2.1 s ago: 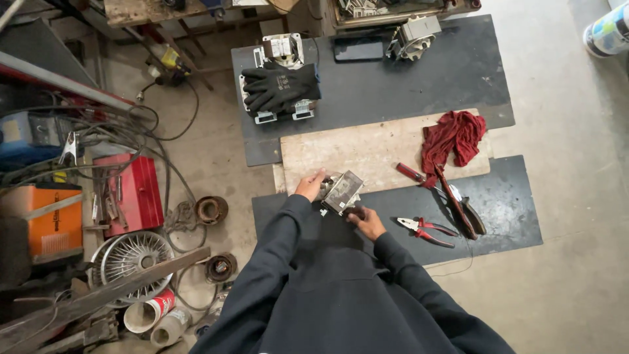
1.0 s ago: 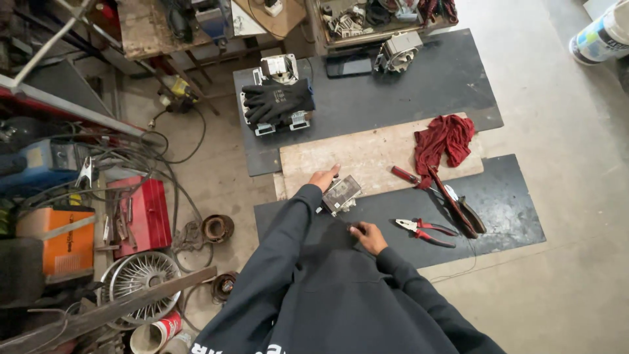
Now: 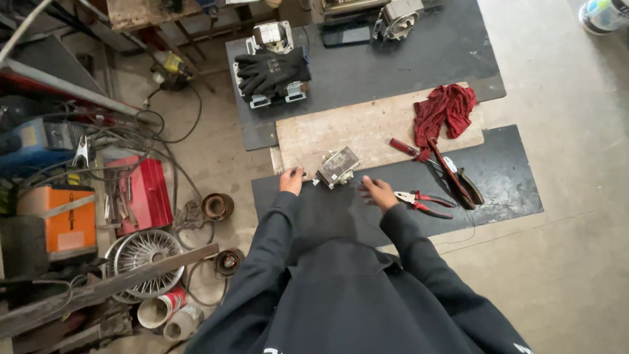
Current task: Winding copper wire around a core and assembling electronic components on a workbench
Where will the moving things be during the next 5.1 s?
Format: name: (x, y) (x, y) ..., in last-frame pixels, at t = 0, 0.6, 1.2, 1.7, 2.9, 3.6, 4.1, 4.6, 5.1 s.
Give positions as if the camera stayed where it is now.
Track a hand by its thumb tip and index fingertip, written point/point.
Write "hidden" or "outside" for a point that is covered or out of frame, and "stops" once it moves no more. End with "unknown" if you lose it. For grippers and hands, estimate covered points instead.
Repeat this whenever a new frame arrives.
thin copper wire: (379, 211) (338, 197) (343, 193) (421, 220) (341, 190) (418, 232) (352, 190) (337, 189) (366, 203)
left hand: (304, 165)/(301, 165) (317, 160)/(316, 160) (324, 145)/(324, 149) (321, 154)/(318, 156) (319, 159)/(317, 160) (307, 159)/(305, 162) (301, 164)/(301, 165) (311, 156)/(310, 157) (310, 150)/(309, 155)
right hand: (363, 176)/(366, 181) (338, 201)/(341, 199) (340, 194)/(342, 193) (416, 225)/(418, 221) (340, 190)/(340, 189) (414, 235)/(419, 232) (352, 184)/(357, 186) (335, 190)/(336, 189) (366, 203)/(365, 201)

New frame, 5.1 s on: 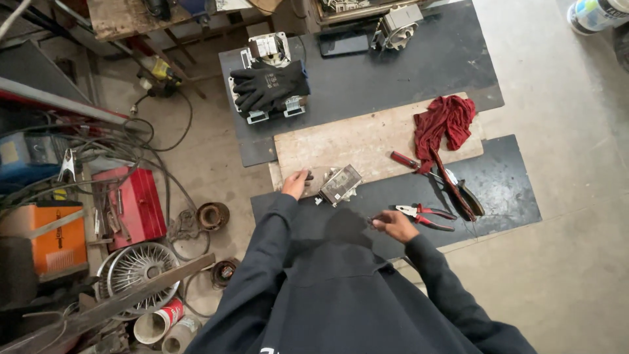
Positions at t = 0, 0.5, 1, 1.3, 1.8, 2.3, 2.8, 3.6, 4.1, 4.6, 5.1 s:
thin copper wire: (371, 220) (352, 209) (369, 222) (358, 238) (393, 222) (355, 223) (338, 212) (369, 227) (353, 216) stops
left hand: (313, 168)/(310, 171) (319, 175)/(317, 177) (313, 175)/(311, 174) (308, 176)/(305, 176) (311, 182)/(308, 181) (306, 182)/(304, 181) (325, 164)/(322, 164) (314, 177)/(310, 176) stops
right hand: (372, 221)/(371, 218) (352, 212)/(354, 209) (366, 227)/(367, 225) (358, 242)/(361, 239) (390, 223)/(393, 221) (355, 220)/(358, 212) (333, 211)/(335, 206) (368, 231)/(372, 228) (354, 212)/(356, 198) (355, 209)/(356, 200) (351, 211)/(352, 203)

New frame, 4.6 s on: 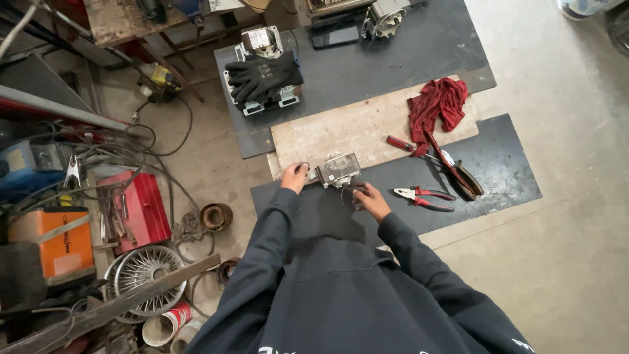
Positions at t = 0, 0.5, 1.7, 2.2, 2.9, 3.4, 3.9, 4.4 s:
thin copper wire: (347, 197) (347, 196) (339, 193) (336, 192) (377, 229) (376, 236) (372, 248) (380, 230)
left hand: (308, 163)/(306, 162) (308, 164)/(307, 163) (331, 138)/(330, 149) (332, 134)/(332, 144) (342, 185)/(336, 160) (336, 175)/(334, 156) (331, 154)/(329, 139) (336, 165)/(328, 140)
right hand: (352, 191)/(353, 183) (348, 194)/(350, 187) (333, 187)/(336, 188) (329, 186)/(332, 186) (375, 227)/(375, 227) (376, 240)/(374, 236) (371, 256)/(369, 252) (380, 234)/(380, 228)

